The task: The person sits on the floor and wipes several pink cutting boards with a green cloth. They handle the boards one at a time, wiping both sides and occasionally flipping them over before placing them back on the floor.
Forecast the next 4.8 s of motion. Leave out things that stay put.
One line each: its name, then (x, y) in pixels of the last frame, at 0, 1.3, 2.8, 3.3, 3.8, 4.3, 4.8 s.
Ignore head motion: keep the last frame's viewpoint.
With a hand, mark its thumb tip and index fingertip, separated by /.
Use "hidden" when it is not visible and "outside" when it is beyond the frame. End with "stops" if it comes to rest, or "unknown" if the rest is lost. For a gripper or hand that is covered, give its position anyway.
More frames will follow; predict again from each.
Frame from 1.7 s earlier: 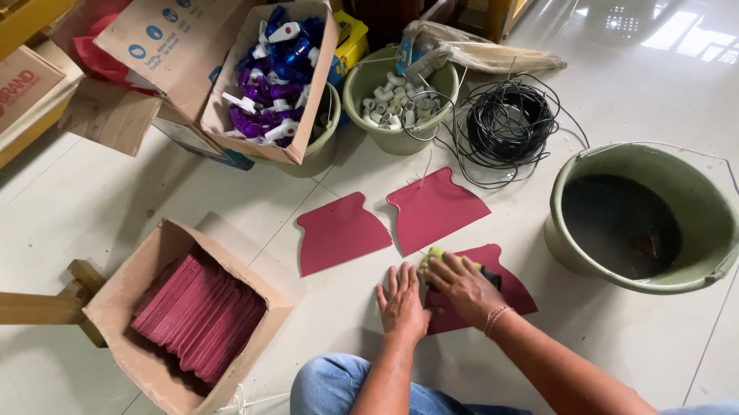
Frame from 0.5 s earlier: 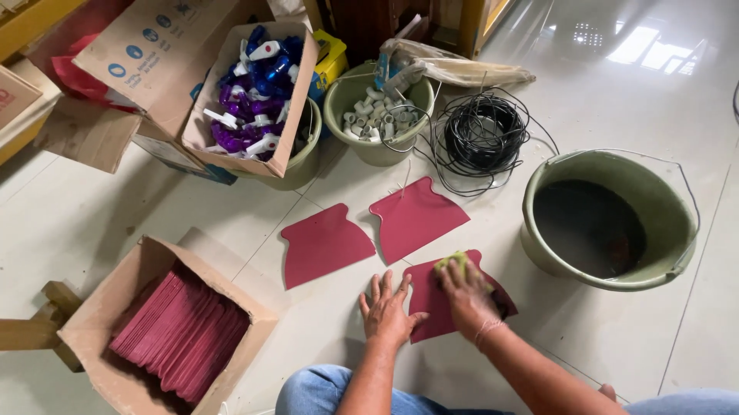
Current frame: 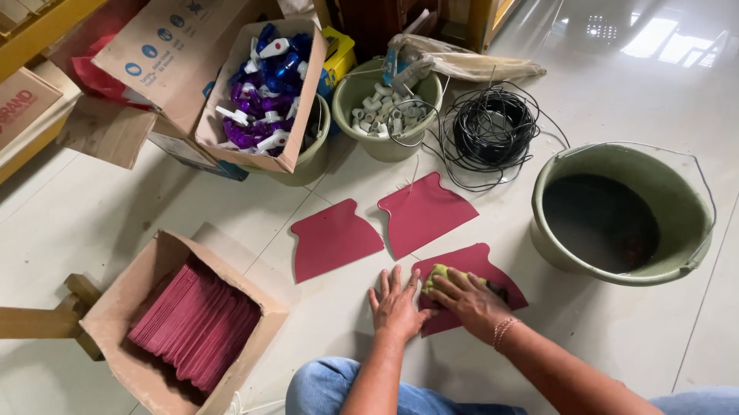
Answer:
green and black cloth: (438, 278) (461, 262) (487, 287) (473, 283) (508, 275) (472, 300) (501, 327)
pink cutting board: (464, 288) (463, 288) (450, 288) (452, 288) (444, 290) (425, 287) (434, 288)
left hand: (431, 311)/(417, 270) (434, 339)/(419, 267) (431, 343)/(403, 273) (432, 342)/(404, 276) (431, 325)/(410, 303) (414, 301)/(404, 299) (483, 317)/(466, 304)
right hand: (458, 305)/(427, 290) (470, 300)/(445, 271) (482, 306)/(468, 311) (483, 315)/(456, 292) (498, 288)/(491, 282) (494, 299)/(469, 271) (456, 291)/(463, 298)

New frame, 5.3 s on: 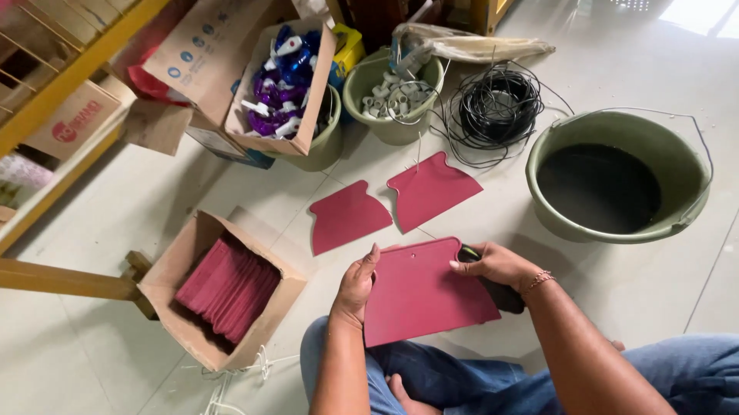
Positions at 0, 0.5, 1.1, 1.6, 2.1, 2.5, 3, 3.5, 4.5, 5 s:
green and black cloth: (499, 288) (411, 258) (441, 233) (443, 234) (428, 264) (452, 275) (463, 249) (491, 235) (484, 269) (479, 324)
pink cutting board: (425, 290) (426, 268) (425, 278) (425, 279) (439, 264) (442, 255) (418, 262) (419, 268) (406, 246) (462, 255)
left hand: (377, 248)/(395, 254) (378, 244)/(402, 255) (373, 251)/(381, 281) (375, 250)/(383, 283) (373, 250)/(403, 251) (378, 248)/(403, 242) (358, 256)/(380, 251) (360, 254)/(382, 250) (345, 255)/(368, 244) (408, 257)/(436, 250)
right hand: (446, 272)/(453, 271) (406, 294)/(391, 260) (449, 260)/(423, 229) (450, 271)/(421, 232) (407, 308)/(384, 273) (446, 321)/(404, 295) (470, 298)/(414, 271) (491, 266)/(448, 239) (488, 262)/(467, 231) (456, 248)/(443, 249)

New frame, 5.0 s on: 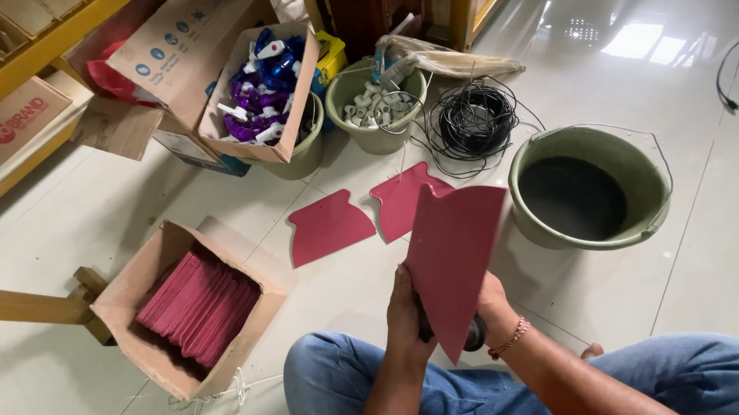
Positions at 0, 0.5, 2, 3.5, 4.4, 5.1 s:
green and black cloth: (472, 332) (467, 321) (447, 226) (450, 229) (453, 238) (452, 259)
pink cutting board: (455, 263) (401, 258) (432, 174) (432, 179) (426, 191) (410, 198)
left hand: (401, 266)/(428, 258) (337, 254)/(349, 264) (332, 212)/(309, 197) (380, 174)/(387, 183) (399, 164)/(408, 172) (330, 216)/(318, 206)
right hand: (447, 256)/(434, 257) (443, 268)/(437, 270) (438, 183)/(446, 196) (441, 188)/(448, 200) (437, 199)/(447, 212) (424, 226)/(431, 232)

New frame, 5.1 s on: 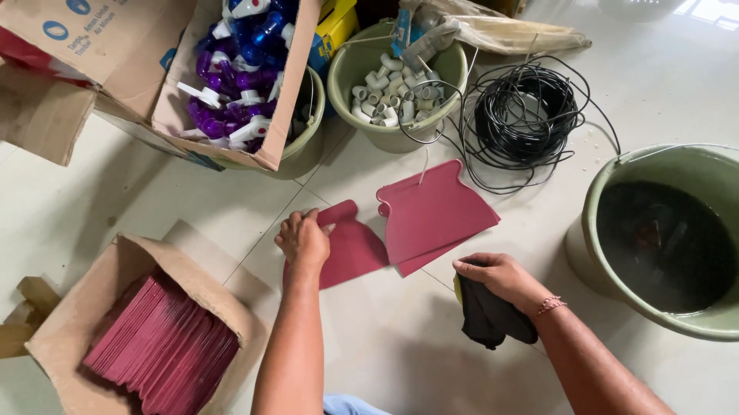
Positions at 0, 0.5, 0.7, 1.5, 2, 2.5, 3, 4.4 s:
green and black cloth: (490, 309) (488, 318) (489, 326) (499, 322) (484, 311) (476, 298) (469, 282) (449, 289)
pink cutting board: (337, 247) (336, 254) (339, 261) (452, 385) (466, 384) (452, 361) (461, 352) (456, 358)
left hand: (331, 228)/(317, 213) (327, 229)/(315, 223) (325, 247)/(310, 231) (415, 310)/(419, 301) (422, 319)/(402, 288) (433, 387)/(402, 313) (411, 380)/(394, 311) (421, 383)/(395, 310)
right hand: (455, 264)/(461, 267) (450, 275)/(457, 278) (449, 290)/(458, 283) (482, 314)/(479, 279) (484, 325)/(479, 290) (462, 316)/(463, 287) (438, 300)/(439, 275) (437, 311)/(426, 290)

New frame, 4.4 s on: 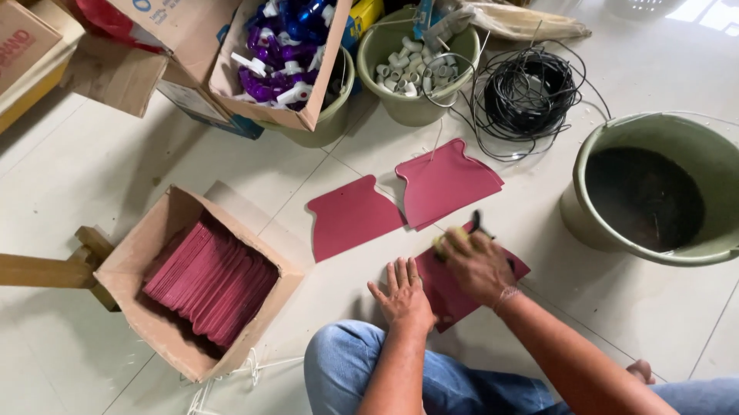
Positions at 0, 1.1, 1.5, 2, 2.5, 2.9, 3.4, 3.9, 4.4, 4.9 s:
green and black cloth: (457, 241) (476, 259) (478, 261) (478, 261) (480, 255) (479, 264) (479, 265) (485, 250) (481, 253) (473, 258)
left hand: (430, 320)/(409, 260) (450, 318)/(408, 259) (437, 319)/(410, 259) (442, 318)/(411, 260) (451, 318)/(409, 258) (452, 317)/(410, 259) (454, 317)/(410, 258) (454, 318)/(409, 258) (432, 313)/(409, 259) (424, 315)/(409, 260)
right hand: (446, 260)/(437, 242) (464, 274)/(469, 257) (467, 277)/(469, 256) (463, 276)/(466, 254) (467, 268)/(470, 256) (472, 281)/(470, 265) (470, 277)/(467, 262) (463, 262)/(469, 238) (467, 271)/(460, 243) (463, 278)/(455, 249)

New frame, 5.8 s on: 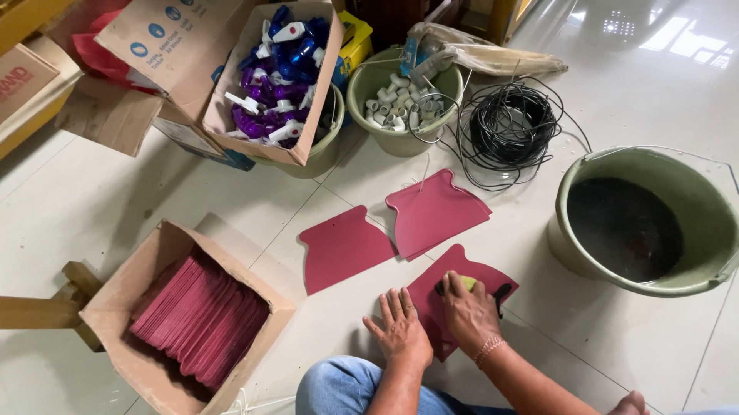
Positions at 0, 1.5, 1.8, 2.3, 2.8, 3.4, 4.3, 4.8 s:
green and black cloth: (465, 284) (466, 278) (465, 286) (456, 292) (462, 289) (485, 278) (489, 283) (497, 286)
left hand: (416, 346)/(402, 290) (421, 347)/(402, 290) (417, 349)/(402, 291) (417, 349)/(401, 289) (417, 346)/(402, 289) (453, 345)/(403, 291) stops
right hand: (453, 302)/(449, 276) (457, 295)/(446, 271) (457, 305)/(449, 277) (446, 345)/(438, 284) (450, 314)/(442, 280) (475, 290)/(467, 269) (482, 296)/(473, 280) (488, 300)/(478, 279)

